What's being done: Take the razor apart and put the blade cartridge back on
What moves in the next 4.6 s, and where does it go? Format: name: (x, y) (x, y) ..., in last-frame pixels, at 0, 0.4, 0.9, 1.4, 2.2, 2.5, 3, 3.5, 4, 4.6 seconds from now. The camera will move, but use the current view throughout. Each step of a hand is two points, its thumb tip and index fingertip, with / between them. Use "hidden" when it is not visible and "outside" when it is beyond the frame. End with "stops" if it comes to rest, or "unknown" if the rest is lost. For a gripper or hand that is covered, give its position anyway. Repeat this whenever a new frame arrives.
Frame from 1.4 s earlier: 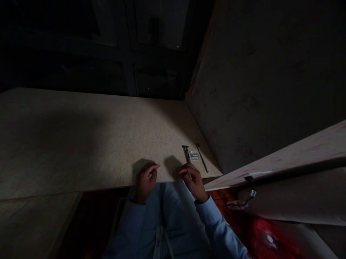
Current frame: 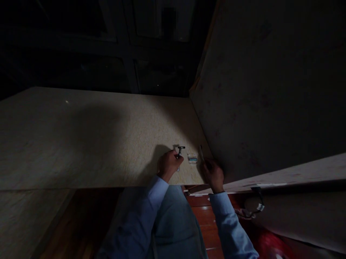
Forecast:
silver razor handle: (179, 158) (126, 158) (97, 161) (94, 164) (95, 162) (95, 160) (95, 160) (94, 163) (92, 163) (102, 164)
white toothbrush with dark bristles: (205, 163) (205, 161) (180, 161) (119, 160) (148, 157) stops
blade cartridge in clear plastic case: (192, 159) (192, 159) (192, 159) (192, 159) (192, 159) (192, 159) (184, 163) (133, 163) (106, 163) (118, 165)
black and green blade cartridge: (182, 147) (128, 146) (102, 150) (100, 152) (101, 151) (101, 150) (101, 150) (100, 151) (94, 151) (103, 153)
left hand: (180, 158)/(179, 158) (127, 158)/(128, 159) (99, 160)/(101, 160) (97, 161)/(99, 159) (97, 161)/(98, 159) (96, 160)/(95, 158) (96, 161)/(95, 159) (98, 162)/(97, 159) (93, 163)/(95, 160) (104, 164)/(106, 161)
right hand: (203, 163)/(203, 160) (205, 162)/(206, 160) (181, 162)/(185, 159) (117, 164)/(119, 158) (135, 169)/(134, 163) (183, 160)/(181, 153) (183, 164)/(183, 156) (126, 172)/(128, 157) (99, 169)/(104, 160) (112, 169)/(116, 162)

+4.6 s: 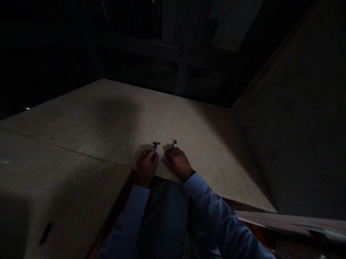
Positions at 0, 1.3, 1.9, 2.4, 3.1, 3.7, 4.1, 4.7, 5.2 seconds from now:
silver razor handle: (155, 153) (174, 151) (175, 152) (175, 152) (174, 151) (174, 155) (174, 156) (196, 173) (208, 174)
white toothbrush with dark bristles: (174, 146) (174, 146) (174, 146) (174, 146) (174, 146) (174, 146) (193, 158) (195, 156) (195, 156)
blade cartridge in clear plastic case: (167, 158) (187, 157) stops
black and green blade cartridge: (157, 143) (178, 143) (179, 142) (179, 142) (179, 143) (178, 147) (179, 147) (197, 164) (213, 162)
left hand: (156, 154)/(156, 151) (176, 153)/(176, 148) (169, 158)/(170, 156) (179, 170)/(179, 169) (176, 150)/(173, 148) (176, 155)/(175, 154) (176, 157)/(175, 154) (199, 166)/(196, 166) (210, 166)/(208, 167)
right hand: (162, 159)/(164, 155) (193, 159)/(191, 153) (212, 160)/(205, 161) (225, 176)/(218, 175) (215, 176)/(209, 176) (203, 169)/(199, 171) (195, 163)/(193, 166) (200, 164)/(195, 166) (218, 166)/(211, 158)

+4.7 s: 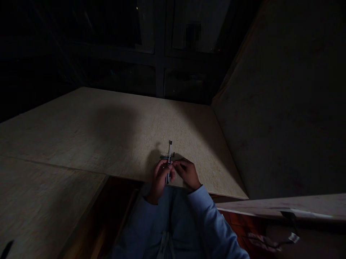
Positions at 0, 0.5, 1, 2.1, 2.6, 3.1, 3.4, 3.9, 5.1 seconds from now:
silver razor handle: (168, 172) (180, 171) (179, 173) (181, 176) (180, 175) (171, 168) (147, 157) (148, 155) (149, 158)
white toothbrush with dark bristles: (169, 154) (169, 154) (169, 154) (169, 154) (169, 154) (169, 154) (169, 154) (169, 154) (172, 160)
black and green blade cartridge: (170, 163) (185, 159) (186, 164) (189, 165) (192, 164) (193, 158) (193, 159) stops
left hand: (171, 165)/(170, 165) (182, 163)/(184, 165) (182, 164)/(184, 170) (184, 167)/(184, 174) (182, 168)/(182, 173) (173, 163)/(173, 164) (151, 154)/(152, 153) (153, 153)/(152, 155) (170, 169)/(170, 171)
right hand: (175, 163)/(172, 165) (190, 163)/(186, 156) (187, 169)/(183, 159) (192, 170)/(182, 161) (195, 168)/(185, 160) (196, 163)/(189, 154) (196, 162)/(189, 156) (196, 163)/(189, 156) (196, 165)/(188, 157)

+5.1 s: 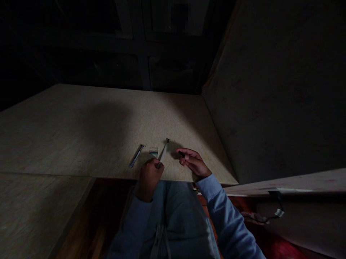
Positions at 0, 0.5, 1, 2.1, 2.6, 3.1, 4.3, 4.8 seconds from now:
white toothbrush with dark bristles: (162, 155) (160, 165) (157, 164) (172, 163) stops
left hand: (161, 164)/(161, 166) (164, 179)/(163, 170) (158, 163)/(160, 173) (176, 165)/(178, 159) (173, 164)/(178, 164) (173, 165)/(178, 166) stops

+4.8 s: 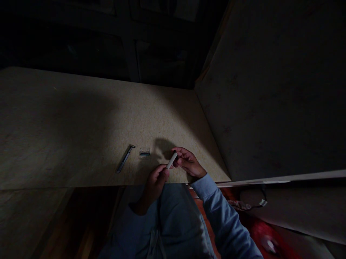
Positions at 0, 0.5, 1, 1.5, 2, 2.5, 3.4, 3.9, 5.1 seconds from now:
white toothbrush with dark bristles: (168, 168) (166, 166) (158, 164) (158, 164) (161, 166) (160, 172) (166, 168) (169, 172) (165, 169)
black and green blade cartridge: (176, 156) (174, 158) (170, 160) (169, 165) (171, 171) (174, 162) stops
left hand: (169, 169)/(172, 169) (168, 166)/(171, 167) (168, 163)/(165, 161) (166, 163)/(165, 164) (169, 166)/(168, 170) (157, 166)/(165, 175) (166, 166)/(165, 178) (170, 170)/(166, 184) (166, 165)/(165, 179)
right hand: (178, 161)/(171, 151) (176, 158)/(173, 156) (175, 160)/(168, 157) (173, 167)/(168, 163) (174, 180)/(165, 164) (176, 169)/(170, 156) stops

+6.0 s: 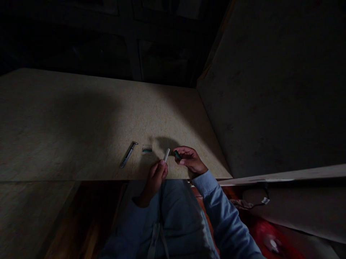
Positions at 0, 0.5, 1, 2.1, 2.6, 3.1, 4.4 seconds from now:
white toothbrush with dark bristles: (163, 164) (161, 162) (160, 162) (160, 162) (159, 161) (158, 163) (157, 160)
black and green blade cartridge: (177, 155) (175, 156) (212, 158) (217, 159) stops
left hand: (163, 160)/(164, 172) (161, 157)/(163, 170) (161, 158)/(162, 171) (160, 157)/(161, 171) (160, 158)/(163, 170) (158, 158)/(163, 162) (159, 157)/(158, 154)
right hand: (179, 163)/(174, 150) (175, 166)/(173, 153) (208, 164)/(206, 156) (218, 166)/(215, 159) (179, 163)/(175, 160) (178, 163)/(175, 160) (160, 165)/(160, 157)

